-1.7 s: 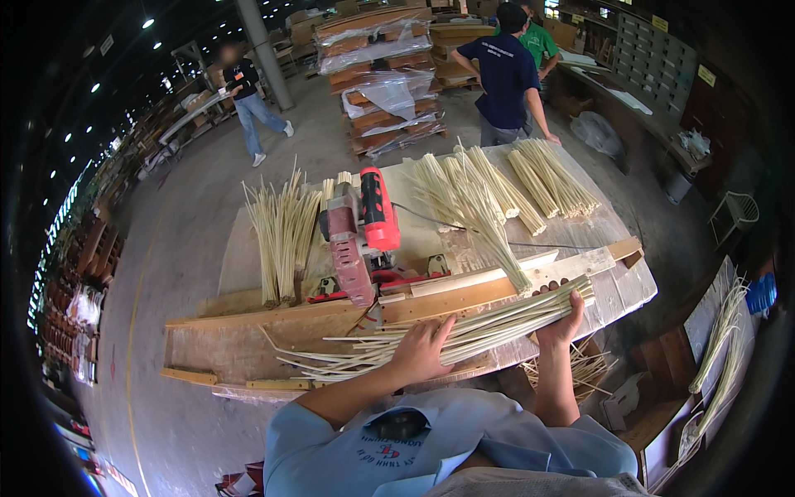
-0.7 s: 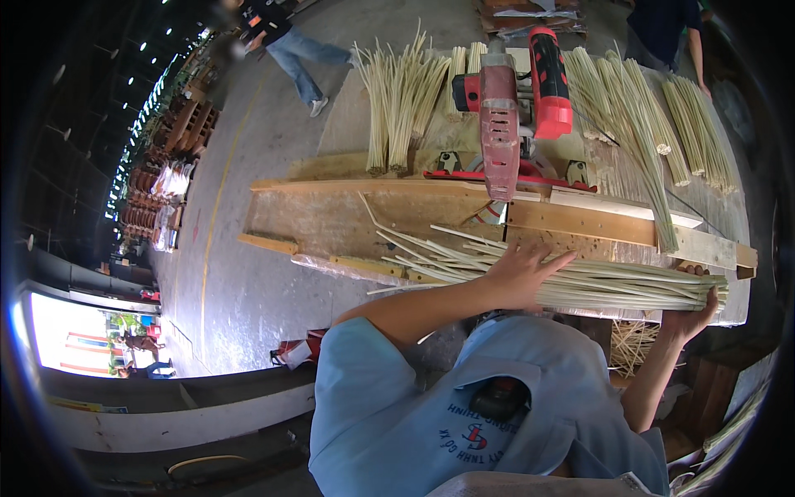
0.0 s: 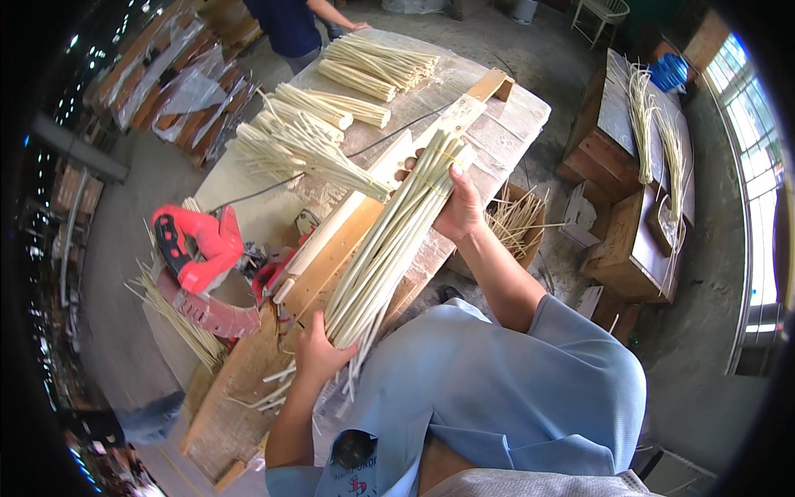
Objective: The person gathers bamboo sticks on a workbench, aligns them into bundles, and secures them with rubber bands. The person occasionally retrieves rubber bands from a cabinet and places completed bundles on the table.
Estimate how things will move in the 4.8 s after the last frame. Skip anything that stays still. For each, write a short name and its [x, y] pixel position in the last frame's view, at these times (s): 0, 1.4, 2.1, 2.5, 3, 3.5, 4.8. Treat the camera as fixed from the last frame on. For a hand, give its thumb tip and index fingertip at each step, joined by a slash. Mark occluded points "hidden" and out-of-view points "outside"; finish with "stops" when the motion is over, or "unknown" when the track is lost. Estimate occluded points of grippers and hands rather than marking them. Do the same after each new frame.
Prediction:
long pale bamboo stick bundle: [388, 248] [379, 232] [340, 229] [328, 225] [304, 241] [307, 251] [285, 307]
left hand: [356, 344]/[326, 315] [374, 344]/[353, 301] [382, 360]/[360, 322] [383, 348]/[356, 322] [379, 346]/[330, 333] [366, 349]/[345, 331] [361, 394]/[347, 362]
right hand: [453, 163]/[421, 151] [373, 323]/[338, 286] [366, 334]/[320, 282] [341, 320]/[326, 284] [324, 332]/[307, 297] [310, 326]/[305, 291] [282, 275]/[236, 291]

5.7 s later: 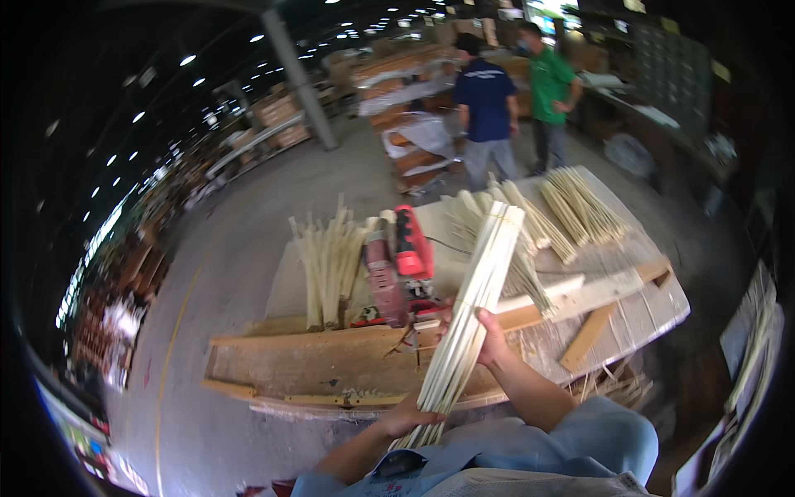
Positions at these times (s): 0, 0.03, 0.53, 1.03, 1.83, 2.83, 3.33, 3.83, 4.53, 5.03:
long pale bamboo stick bundle: [466, 326] [466, 326] [461, 316] [470, 322] [478, 311] [469, 315] [461, 310] [462, 317] [461, 301] [468, 295]
left hand: [444, 416]/[452, 393] [445, 417]/[452, 393] [434, 414]/[440, 395] [446, 414]/[456, 390] [446, 411]/[454, 392] [444, 406]/[452, 380] [437, 392]/[448, 377] [439, 391]/[455, 376] [434, 355]/[441, 354] [440, 391]/[437, 376]
right hand: [488, 304]/[451, 291] [486, 313]/[449, 301] [469, 331]/[429, 317] [487, 335]/[434, 321] [517, 270]/[466, 255] [504, 279]/[454, 270] [471, 334]/[434, 307] [457, 366]/[432, 332] [451, 325]/[436, 305] [482, 289]/[449, 277]

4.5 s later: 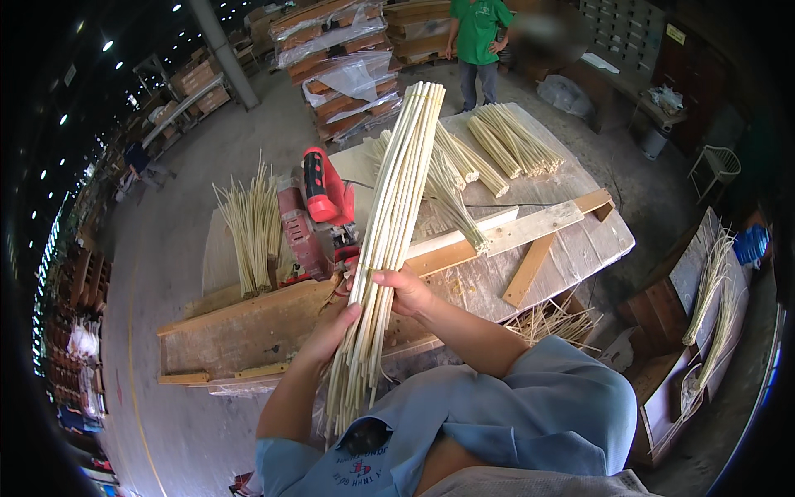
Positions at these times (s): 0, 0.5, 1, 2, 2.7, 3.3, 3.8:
long pale bamboo stick bundle: [384, 248] [387, 243] [378, 253] [246, 341] [219, 334] stops
long cream bamboo stick bundle: [258, 236] [258, 236] [258, 236] [258, 236] [243, 235] [212, 232] [196, 273]
left hand: [363, 311]/[373, 308] [376, 348]/[372, 332] [358, 354]/[344, 334] [202, 362]/[200, 338] [264, 256]/[249, 257] [236, 275]/[242, 271] [294, 344]/[299, 333]
right hand: [374, 276]/[357, 256] [400, 233]/[365, 224] [388, 313]/[352, 279] [371, 357]/[374, 352] [339, 354]/[351, 344] [243, 285]/[261, 272] [236, 321]/[227, 323]

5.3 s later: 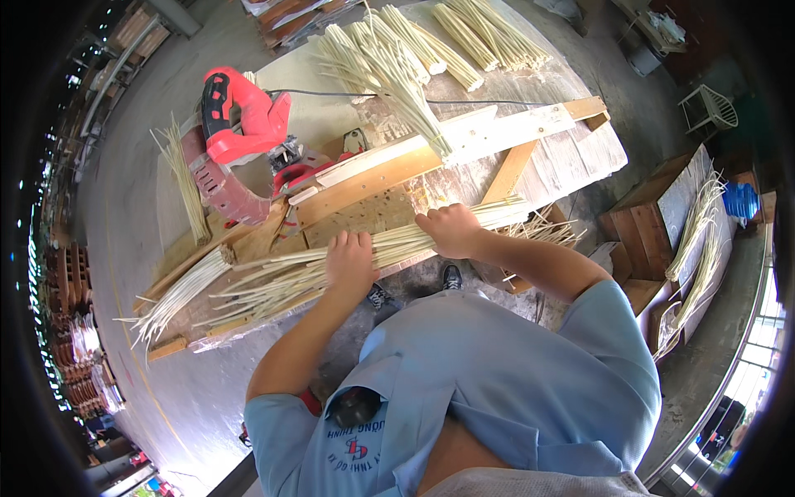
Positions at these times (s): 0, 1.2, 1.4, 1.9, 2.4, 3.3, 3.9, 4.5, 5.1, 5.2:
long cream bamboo stick bundle: [366, 252] [354, 255] [352, 243] [373, 231] [373, 231] [360, 236] [351, 235] [342, 236] [345, 239] [348, 238]
thin yellow rubber band: hidden hidden [464, 182] [435, 244] [487, 232] [438, 227] [411, 224] [477, 206] [471, 205] [468, 206]
left hand: [374, 271]/[363, 231] [350, 274]/[344, 246] [338, 274]/[335, 228] [429, 260]/[425, 247] [456, 215]/[455, 219] [432, 232]/[429, 216] [433, 222]/[430, 209] [446, 233]/[451, 215] [441, 232]/[447, 212] [440, 231]/[445, 209]
right hand: [440, 238]/[427, 221] [432, 204]/[438, 202] [461, 188]/[466, 190] [437, 254]/[437, 252] [532, 241]/[533, 251] [462, 208]/[434, 224] [415, 240]/[402, 235] [476, 194]/[481, 203] [458, 186]/[446, 212] [459, 179]/[436, 203]

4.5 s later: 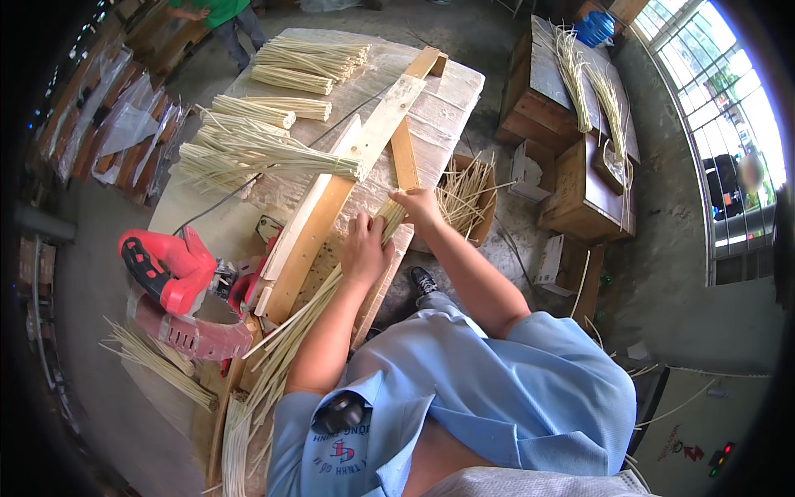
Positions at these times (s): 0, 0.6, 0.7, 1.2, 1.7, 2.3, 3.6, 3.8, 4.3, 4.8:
long cream bamboo stick bundle: [317, 308] [320, 309] [322, 307] [318, 308] [359, 243] [351, 233] [356, 200] [353, 193] [349, 187] [345, 175]
left hand: [390, 241]/[382, 225] [385, 244]/[377, 226] [384, 244]/[374, 224] [380, 243]/[360, 216] [355, 316]/[313, 272] [340, 318]/[303, 302] [332, 313]/[299, 302] [337, 306]/[305, 294] [346, 311]/[316, 296] [353, 307]/[334, 288]
right hand: [386, 194]/[395, 198] [368, 201]/[376, 228] [365, 195]/[363, 227] [373, 212]/[355, 221] [414, 145]/[400, 135] [397, 123]/[382, 116] [395, 80]/[366, 89] [378, 86]/[346, 88] [353, 97]/[330, 98] [336, 110]/[314, 126]

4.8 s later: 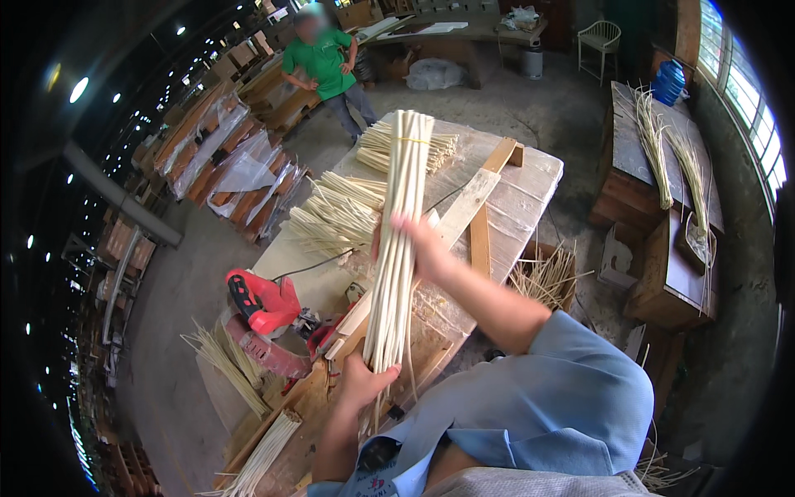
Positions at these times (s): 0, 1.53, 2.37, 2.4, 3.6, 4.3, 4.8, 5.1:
long cream bamboo stick bundle: [395, 267] [372, 266] [394, 288] [391, 287] [271, 468] [233, 481] [211, 477] [211, 477]
left hand: [397, 367]/[388, 349] [387, 363]/[390, 342] [400, 358]/[403, 341] [402, 361]/[405, 344] outside/[319, 476] outside/[264, 495] [250, 423]/[239, 419] [262, 393]/[253, 400]
right hand: [389, 218]/[379, 226] [385, 279]/[348, 270] [412, 216]/[374, 212] [414, 213]/[377, 208] [304, 447]/[276, 441] [383, 444]/[380, 439] [350, 435]/[347, 432] [351, 436]/[354, 435]

